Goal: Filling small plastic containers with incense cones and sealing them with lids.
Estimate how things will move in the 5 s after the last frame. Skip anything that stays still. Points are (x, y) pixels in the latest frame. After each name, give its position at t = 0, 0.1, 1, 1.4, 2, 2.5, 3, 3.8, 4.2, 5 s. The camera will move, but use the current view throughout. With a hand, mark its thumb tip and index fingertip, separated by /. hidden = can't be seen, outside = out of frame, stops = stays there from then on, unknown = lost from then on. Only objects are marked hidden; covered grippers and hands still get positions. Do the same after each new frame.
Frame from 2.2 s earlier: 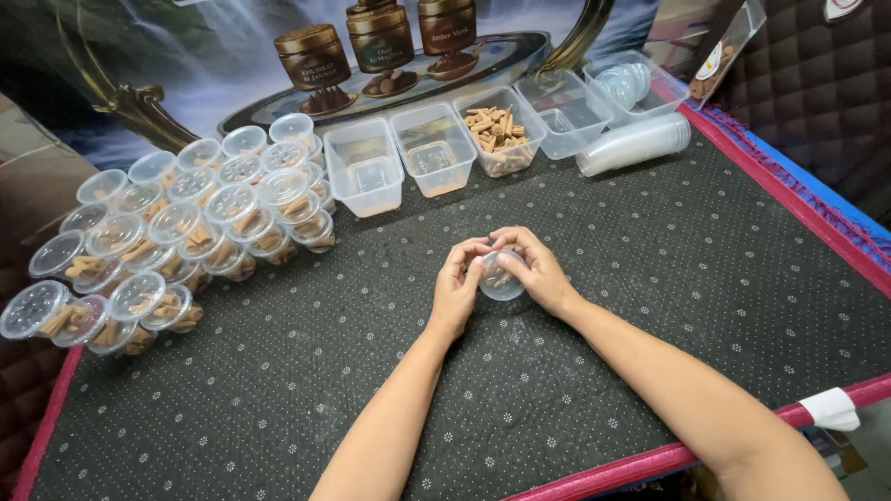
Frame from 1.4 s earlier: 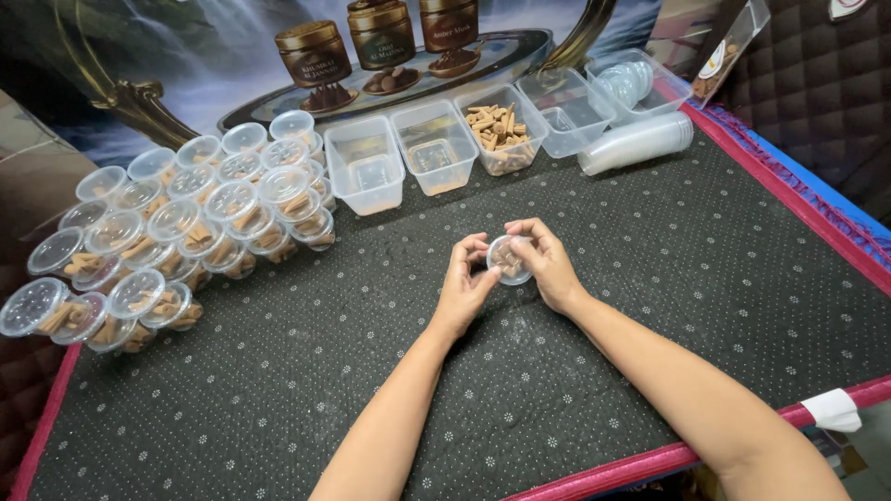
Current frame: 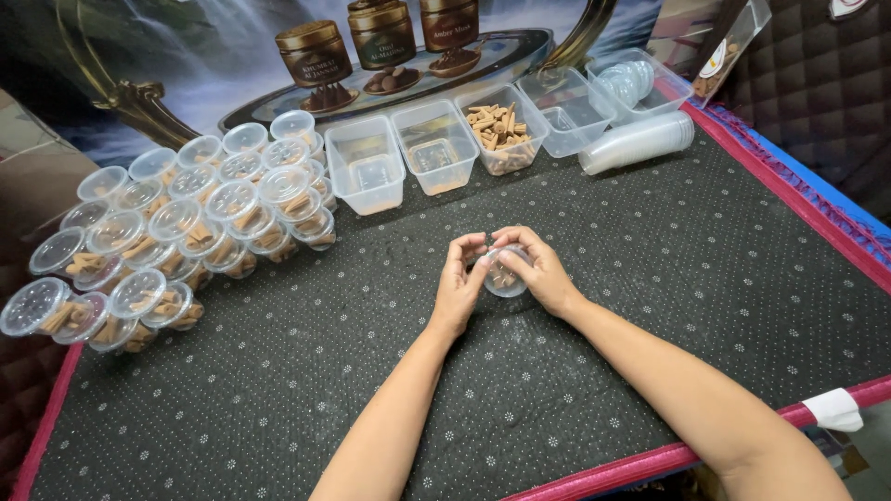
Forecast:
left hand: (488, 257)/(482, 241) (504, 270)/(483, 242) (479, 255)/(486, 252) (492, 260)/(489, 246) (483, 255)/(488, 252) (486, 256)/(490, 253) (485, 256)/(490, 251) (499, 266)/(482, 246) (488, 257)/(482, 235) (491, 259)/(489, 245)

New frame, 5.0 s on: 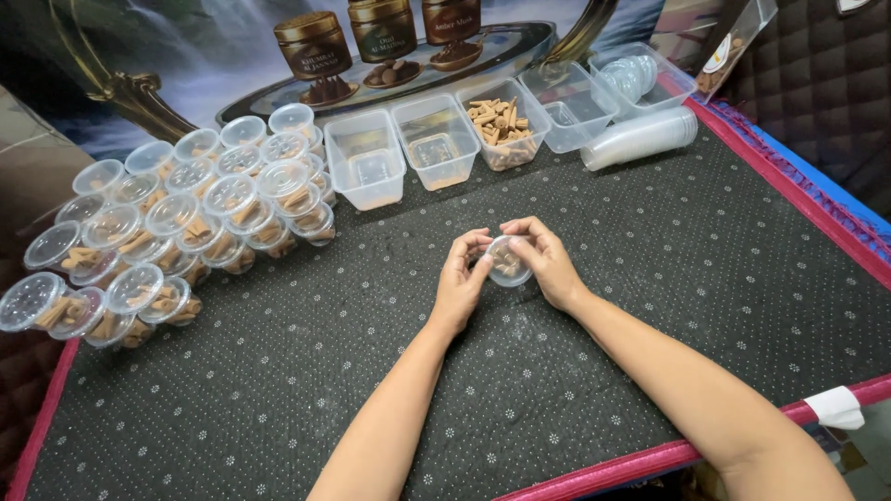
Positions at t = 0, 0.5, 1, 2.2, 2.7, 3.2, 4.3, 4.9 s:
lidded clear cup of incense cones: (508, 260) (511, 259) (511, 261) (504, 260) (499, 253) (389, 271) (224, 292) (219, 295)
left hand: (492, 255)/(490, 241) (494, 259)/(489, 245) (495, 258)/(487, 245) (484, 252)/(481, 228) (487, 256)/(460, 236) (371, 272)/(349, 268) (218, 315)/(214, 305) (216, 317)/(205, 310)
right hand: (508, 240)/(504, 234) (511, 239)/(506, 235) (507, 243)/(502, 236) (507, 240)/(496, 230) (521, 232)/(509, 225) (404, 273)/(404, 258) (236, 283)/(232, 272) (240, 286)/(235, 276)

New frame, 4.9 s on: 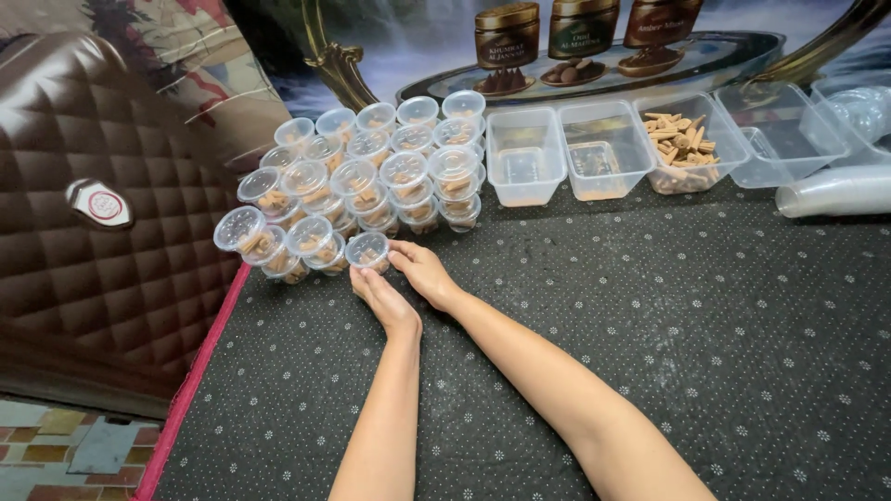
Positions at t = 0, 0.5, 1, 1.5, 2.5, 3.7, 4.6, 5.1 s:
small clear plastic cup: hidden hidden hidden hidden (644, 209) (664, 207) (678, 213) (662, 207)
brown incense cone: hidden hidden hidden hidden hidden (694, 152) (676, 220) (657, 212)
left hand: (364, 272)/(354, 263) (457, 272)/(436, 256) (685, 286)/(705, 253) (771, 217)/(791, 174) (660, 230)/(633, 191) (681, 230)/(655, 182) (698, 237)/(669, 191) (681, 232)/(647, 185)
right hand: (388, 250)/(383, 239) (560, 248)/(542, 246) (856, 204)/(858, 175) (829, 198)/(819, 173) (747, 175)/(737, 165) (699, 155)/(699, 148) (680, 194)/(675, 198) (679, 158)/(684, 174)

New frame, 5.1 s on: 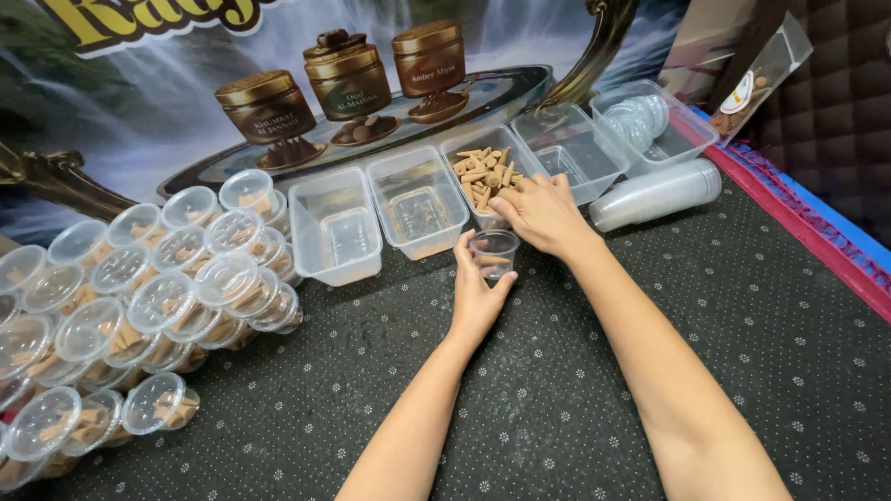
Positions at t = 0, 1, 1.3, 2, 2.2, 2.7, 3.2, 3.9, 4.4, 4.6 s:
brown incense cone: hidden (506, 195) (498, 231) hidden hidden hidden hidden hidden hidden hidden
brown incense cone: hidden hidden hidden hidden hidden hidden hidden hidden (506, 182) (489, 201)
right hand: (494, 202)/(507, 213) (505, 197)/(512, 198) (514, 237)/(509, 231) (488, 196)/(499, 202) (484, 204)/(494, 226) (481, 212)/(500, 225) (485, 209)/(495, 216) (491, 193)/(496, 209) (509, 183)/(502, 175) (497, 200)/(487, 183)

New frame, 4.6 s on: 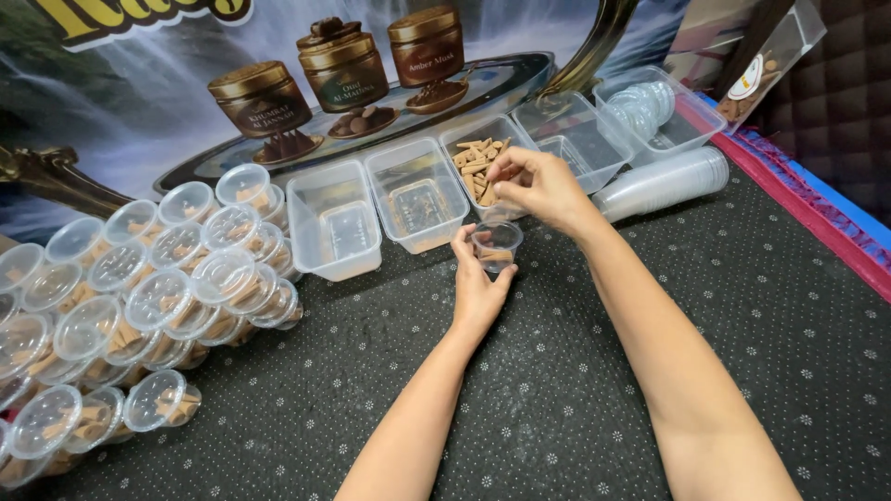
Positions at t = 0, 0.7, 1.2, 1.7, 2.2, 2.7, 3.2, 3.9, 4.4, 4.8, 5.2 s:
brown incense cone: (489, 192) (494, 236) (491, 241) hidden hidden hidden hidden hidden hidden hidden hidden
right hand: (497, 191)/(487, 174) (498, 243)/(503, 242) (494, 245)/(498, 252) (493, 228)/(487, 238) (485, 197)/(497, 217) (486, 191)/(504, 213) (496, 228)/(489, 230) (610, 121)/(603, 121) (626, 110)/(629, 100) stops

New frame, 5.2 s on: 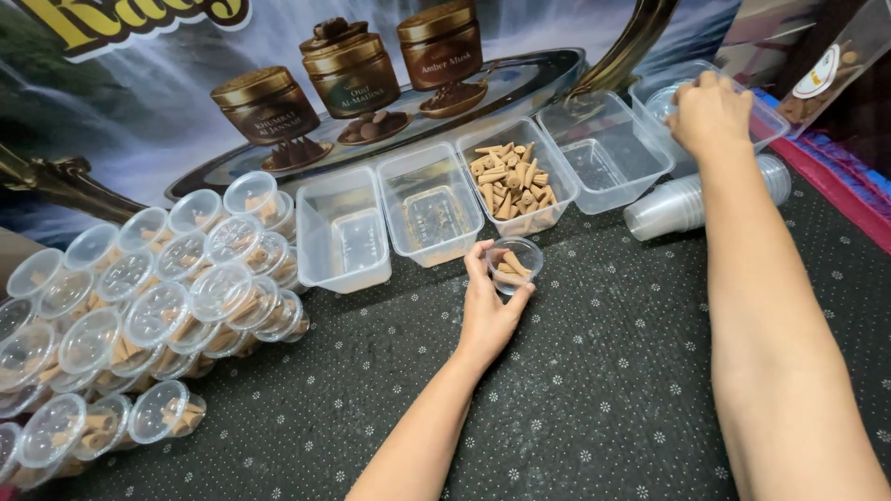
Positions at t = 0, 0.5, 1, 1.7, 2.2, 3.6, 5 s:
small clear plastic cup: (514, 264) (514, 263) (515, 261) (499, 280) (458, 408) (429, 420) (436, 417)
bunch of clear plastic lids: hidden (667, 109) (688, 109) (609, 257) (556, 301) (536, 357) (536, 357)
clear round plastic lid: hidden hidden hidden hidden hidden (424, 424) (436, 409)
left hand: (530, 285)/(494, 244) (530, 284)/(496, 243) (530, 283)/(496, 241) (521, 300)/(473, 262) (485, 437)/(432, 387) (460, 441)/(410, 385) (457, 444)/(410, 388)
right hand: (667, 118)/(678, 100) (676, 127)/(684, 106) (724, 103)/(709, 73) (624, 251)/(637, 206) (588, 276)/(588, 262) (437, 456)/(433, 440) (455, 402)/(452, 368)

